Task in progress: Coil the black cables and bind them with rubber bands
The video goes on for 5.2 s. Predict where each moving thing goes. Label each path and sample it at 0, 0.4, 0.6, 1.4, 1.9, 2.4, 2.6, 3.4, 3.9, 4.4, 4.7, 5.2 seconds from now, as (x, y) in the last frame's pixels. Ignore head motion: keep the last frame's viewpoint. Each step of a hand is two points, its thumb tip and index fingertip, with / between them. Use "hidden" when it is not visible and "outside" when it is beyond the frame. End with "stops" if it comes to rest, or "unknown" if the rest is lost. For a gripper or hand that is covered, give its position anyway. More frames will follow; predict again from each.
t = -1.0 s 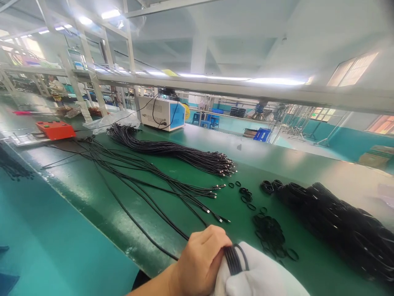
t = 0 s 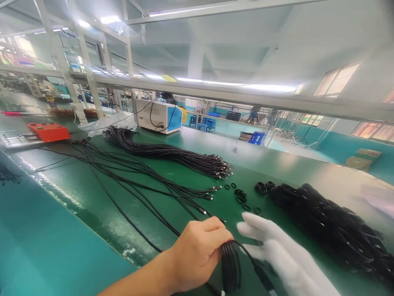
black cable: (231, 265) (230, 252) (232, 244) (226, 240) (227, 236) (231, 244) (231, 241) (237, 243) (247, 220) (252, 229) (246, 226) (228, 238)
black rubber band: hidden hidden hidden hidden hidden hidden hidden (244, 219) (230, 220) (234, 237) (229, 228) (231, 258)
left hand: (220, 246)/(238, 251) (218, 236)/(234, 247) (221, 231)/(230, 230) (220, 233)/(220, 232) (219, 245)/(219, 238) (218, 230)/(224, 227) (219, 231)/(224, 235) (243, 223)/(242, 221) (236, 223)/(227, 230) (227, 241)/(225, 242) (221, 251)/(228, 235) (230, 265)/(226, 239)

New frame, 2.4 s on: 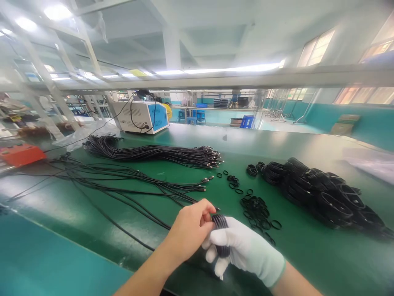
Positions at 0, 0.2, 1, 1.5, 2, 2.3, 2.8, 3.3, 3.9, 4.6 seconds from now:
black cable: (221, 233) (221, 230) (225, 231) (236, 206) (238, 215) (234, 211) (220, 227) (245, 215) (239, 217) (220, 213)
black rubber band: hidden hidden (235, 204) (219, 209) (221, 226) (218, 218) (224, 245) (222, 222) (238, 216) hidden
left hand: (208, 222)/(213, 217) (209, 222)/(215, 224) (234, 208)/(233, 207) (225, 211)/(218, 219) (216, 231)/(214, 232) (212, 241)/(217, 225) (222, 252)/(218, 228) (213, 230)/(216, 227) (222, 202)/(227, 192) (221, 213)/(218, 214)
right hand: (213, 236)/(207, 236) (211, 245)/(209, 243) (217, 238)/(209, 230) (223, 206)/(224, 202) (233, 240)/(224, 224) (224, 228)/(216, 207) (215, 237)/(212, 203) (251, 240)/(233, 214) (240, 228)/(218, 203) (219, 224)/(211, 208)

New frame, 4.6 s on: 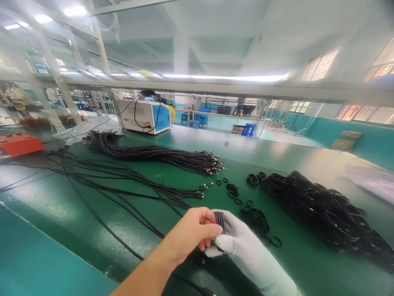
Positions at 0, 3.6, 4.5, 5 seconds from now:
black cable: hidden (207, 213) (231, 201) (247, 220)
left hand: (220, 227)/(217, 227) (171, 199)/(177, 202) (206, 208)/(212, 209) (222, 235)/(221, 240)
right hand: (217, 240)/(209, 219) (225, 215)/(204, 232) (279, 209)/(262, 206) (243, 215)/(223, 212)

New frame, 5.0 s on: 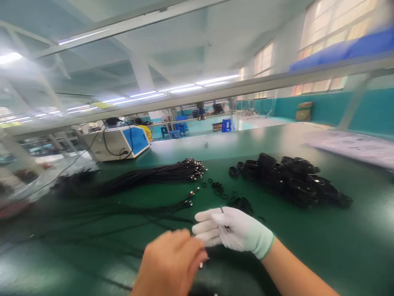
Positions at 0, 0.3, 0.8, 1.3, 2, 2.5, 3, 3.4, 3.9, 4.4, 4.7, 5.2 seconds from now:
black cable: (220, 215) (209, 251) (215, 236) (212, 249) (205, 272) (209, 239) (202, 290) (212, 232) (202, 260) (205, 275) (204, 271) (201, 254)
left hand: (198, 238)/(202, 243) (198, 214)/(201, 221) (198, 253)/(199, 260) (188, 223)/(195, 226) (199, 246)/(198, 243) (193, 262)/(196, 270) (191, 255)/(196, 256) (183, 250)/(191, 248) (199, 258)/(191, 257) (197, 250)/(194, 253) (199, 244)/(197, 242) (196, 259)/(196, 250)
right hand: (216, 213)/(202, 216) (209, 250)/(188, 258) (210, 222)/(200, 224) (211, 240)/(191, 232) (204, 273)/(200, 264) (202, 224)/(197, 220) (194, 285)/(189, 281) (207, 215)/(199, 209) (194, 247)/(187, 245) (197, 263)/(186, 276) (201, 259)/(187, 268) (200, 274)/outside

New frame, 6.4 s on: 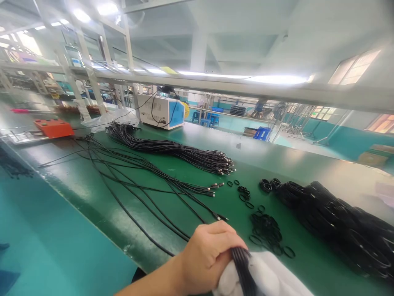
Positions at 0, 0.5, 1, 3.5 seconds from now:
black cable: (243, 268) (235, 254) (232, 244) (261, 218)
left hand: (231, 246)/(249, 251) (223, 237)/(242, 245) (224, 228)/(227, 223) (236, 214)/(230, 218)

